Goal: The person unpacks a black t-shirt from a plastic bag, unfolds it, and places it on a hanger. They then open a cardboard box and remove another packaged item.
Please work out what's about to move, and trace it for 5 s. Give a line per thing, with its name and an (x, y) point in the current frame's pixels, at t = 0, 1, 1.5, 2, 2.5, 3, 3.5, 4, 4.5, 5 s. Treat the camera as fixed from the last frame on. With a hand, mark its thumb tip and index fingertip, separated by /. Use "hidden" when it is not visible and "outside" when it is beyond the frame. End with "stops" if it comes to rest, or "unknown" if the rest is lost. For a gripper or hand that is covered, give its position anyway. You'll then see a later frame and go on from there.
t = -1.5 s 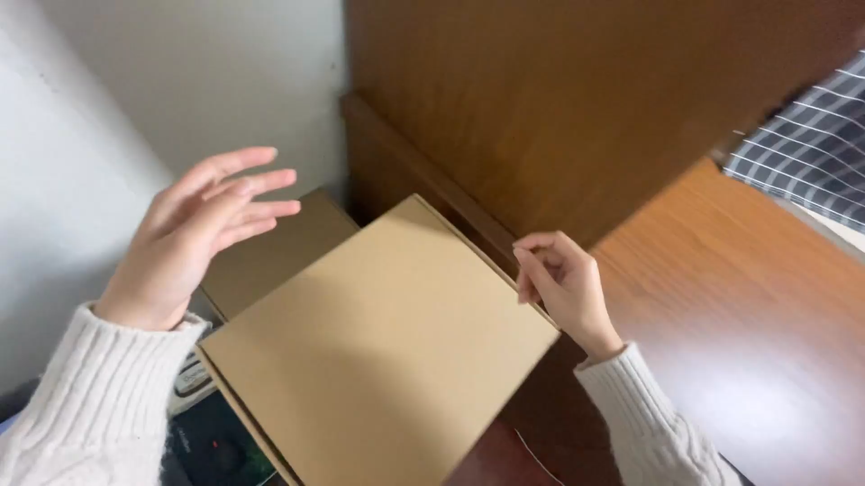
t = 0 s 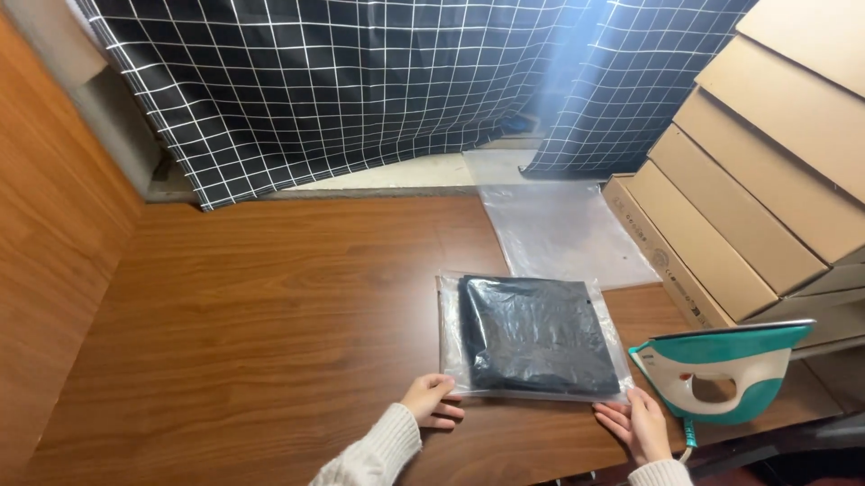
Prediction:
clear plastic zip bag: (530, 337) (374, 321) (349, 248) (348, 242) (349, 239) (356, 262) (361, 289) stops
folded black t-shirt: (532, 335) (380, 319) (356, 247) (353, 241) (354, 231) (352, 226) (353, 235) stops
left hand: (453, 379)/(453, 382) (271, 364)/(281, 370) (266, 287)/(275, 292) (277, 297)/(270, 289) (266, 275)/(265, 283) (277, 266)/(270, 254) (285, 396)/(290, 390) (287, 421)/(289, 414) (295, 423)/(292, 422) (359, 396)/(363, 400)
right hand: (633, 387)/(630, 388) (456, 354)/(455, 355) (425, 269)/(431, 272) (427, 294)/(433, 263) (442, 250)/(433, 256) (448, 240)/(444, 240) (475, 366)/(473, 374) (488, 370)/(485, 381) (475, 371)/(473, 374) (404, 380)/(400, 389)

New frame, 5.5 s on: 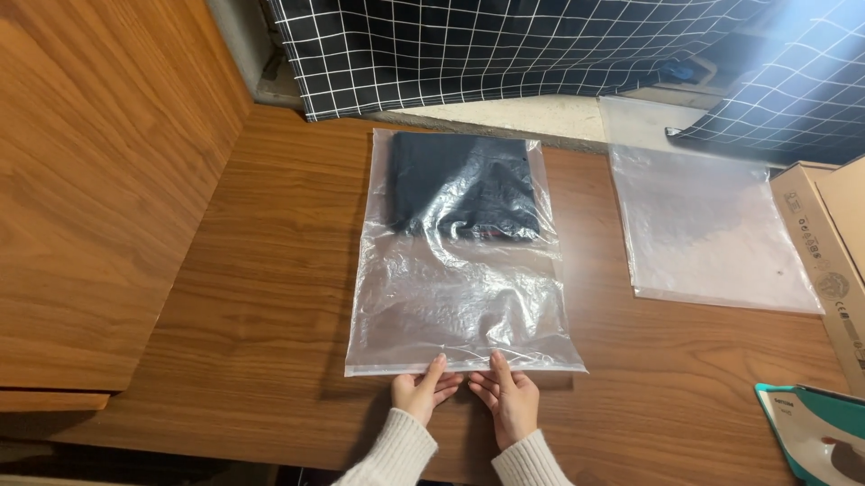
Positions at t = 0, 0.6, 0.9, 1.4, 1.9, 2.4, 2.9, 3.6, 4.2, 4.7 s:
left hand: (446, 357)/(450, 366) (478, 362)/(476, 362) (486, 379)/(476, 401) (493, 354)/(486, 354) (485, 337)/(482, 343) (482, 337)/(482, 342) (483, 329)/(479, 336) (476, 327)/(472, 340) (490, 364)/(487, 344) (360, 371)/(349, 401)
right hand: (494, 352)/(490, 363) (494, 348)/(493, 367) (496, 354)/(498, 376) (501, 353)/(497, 361) (494, 341)/(493, 354) (495, 340)/(493, 358) (485, 340)/(478, 358) (480, 338)/(472, 351) (518, 333)/(510, 349) (605, 360)/(578, 354)

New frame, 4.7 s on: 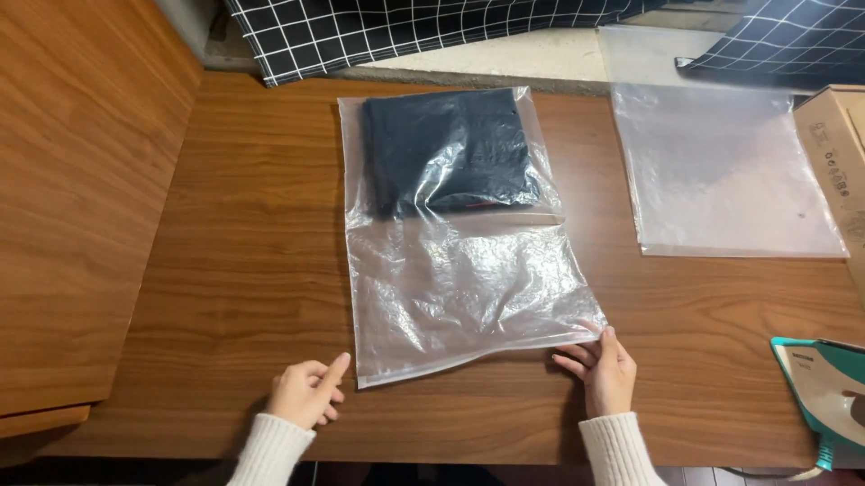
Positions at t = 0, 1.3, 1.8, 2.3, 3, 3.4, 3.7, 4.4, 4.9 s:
clear plastic zip bag: (457, 227) (451, 227) (450, 224) (449, 225) (450, 225) (446, 226) (449, 228) (472, 238) (469, 243)
left hand: (349, 359)/(342, 390) (385, 354)/(391, 357) (420, 352)/(422, 362) (422, 343)/(418, 371) (361, 344)/(351, 333) (348, 358)/(343, 335) (387, 356)/(400, 340) (384, 276)/(374, 257) (377, 253)/(373, 254)
right hand: (610, 327)/(581, 321) (451, 354)/(455, 369) (443, 354)/(438, 356) (435, 354)/(432, 368) (503, 330)/(498, 337) (588, 337)/(589, 333) (542, 336)/(513, 390) (500, 290)/(497, 268) (480, 203)/(482, 217)

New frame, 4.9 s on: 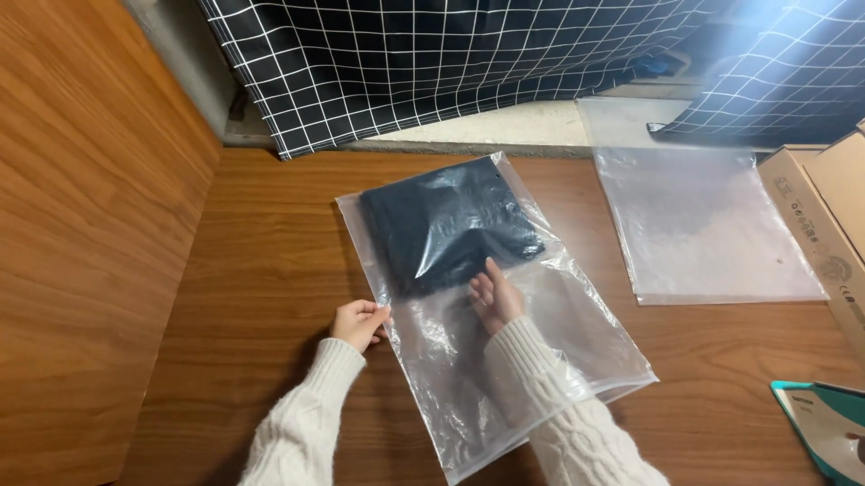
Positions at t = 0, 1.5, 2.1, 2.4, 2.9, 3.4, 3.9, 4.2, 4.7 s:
clear plastic zip bag: (476, 297) (482, 325) (415, 307) (415, 302) (412, 295) (403, 278) (379, 282) stops
folded black t-shirt: (450, 225) (503, 351) (567, 361) (667, 405) (680, 406) stops
left hand: (389, 311)/(383, 311) (361, 243)/(354, 249) (278, 252)/(277, 259) (281, 263)/(275, 268) (513, 422)/(493, 356) (442, 476)/(443, 360) (426, 443)/(399, 371) (422, 434)/(396, 372) (420, 431)/(395, 373)
right hand: (485, 260)/(486, 272) (552, 359)/(535, 361) (632, 356)/(628, 349) (727, 393)/(727, 392) (552, 356)/(546, 329) (467, 415)/(453, 383) (445, 450)/(427, 425) (448, 450)/(428, 424) (461, 437)/(443, 409)

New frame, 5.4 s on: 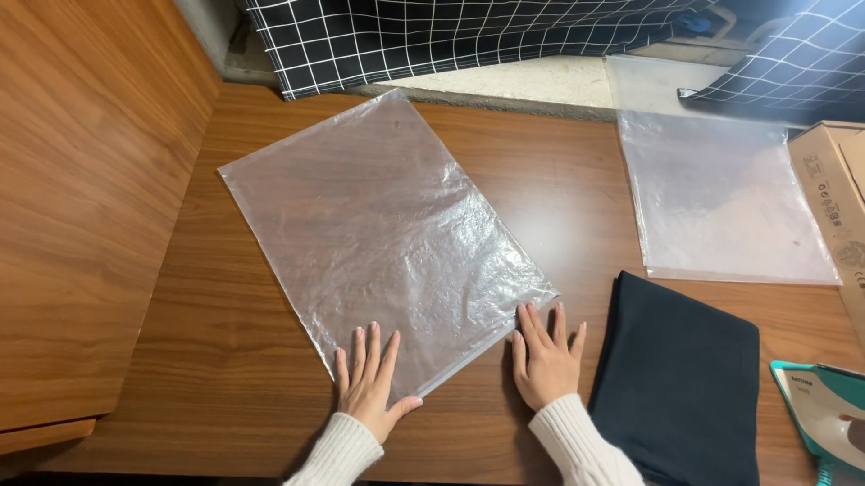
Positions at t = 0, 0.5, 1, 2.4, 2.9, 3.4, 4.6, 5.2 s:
clear plastic zip bag: (381, 236) (417, 272) (398, 301) (368, 285) (387, 290) (382, 283) (447, 239) (628, 221)
left hand: (419, 399)/(394, 332) (326, 423)/(350, 336) (401, 426)/(348, 353) (397, 361)/(373, 310) (346, 361)/(360, 293) (290, 306)/(266, 279) (344, 183)/(338, 149) (570, 130)/(572, 110)
right hand: (515, 337)/(521, 305) (486, 347)/(475, 316) (398, 396)/(381, 361) (484, 314)/(479, 279) (504, 376)/(524, 379) (432, 290)/(431, 257) (574, 185)/(553, 178) (756, 198)/(749, 200)

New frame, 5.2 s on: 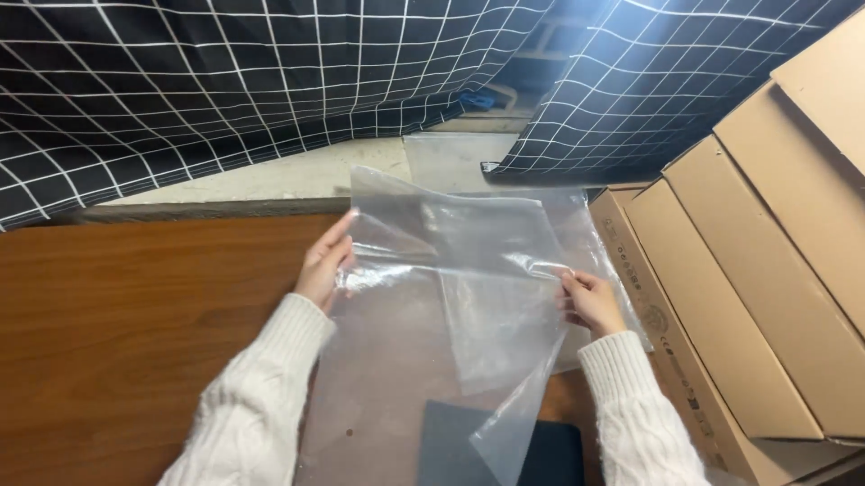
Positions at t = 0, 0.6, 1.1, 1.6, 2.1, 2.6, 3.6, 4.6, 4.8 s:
clear plastic zip bag: (439, 324) (496, 263) (506, 236) (507, 223) (506, 224) (510, 235) (516, 240) (515, 263) (515, 263)
left hand: (348, 238)/(351, 212) (413, 224)/(411, 200) (430, 222)/(434, 215) (435, 220)/(432, 199) (460, 238)/(456, 213) (459, 240)/(456, 210) (461, 241)/(457, 211) (390, 385)/(411, 366) (345, 426)/(369, 405)
right hand: (563, 275)/(559, 274) (588, 246)/(584, 248) (516, 211)/(529, 202) (512, 194)/(524, 186) (518, 206)/(537, 190) (610, 290)/(610, 307) (572, 299)/(589, 289) (538, 478)/(539, 441) outside/(551, 471)

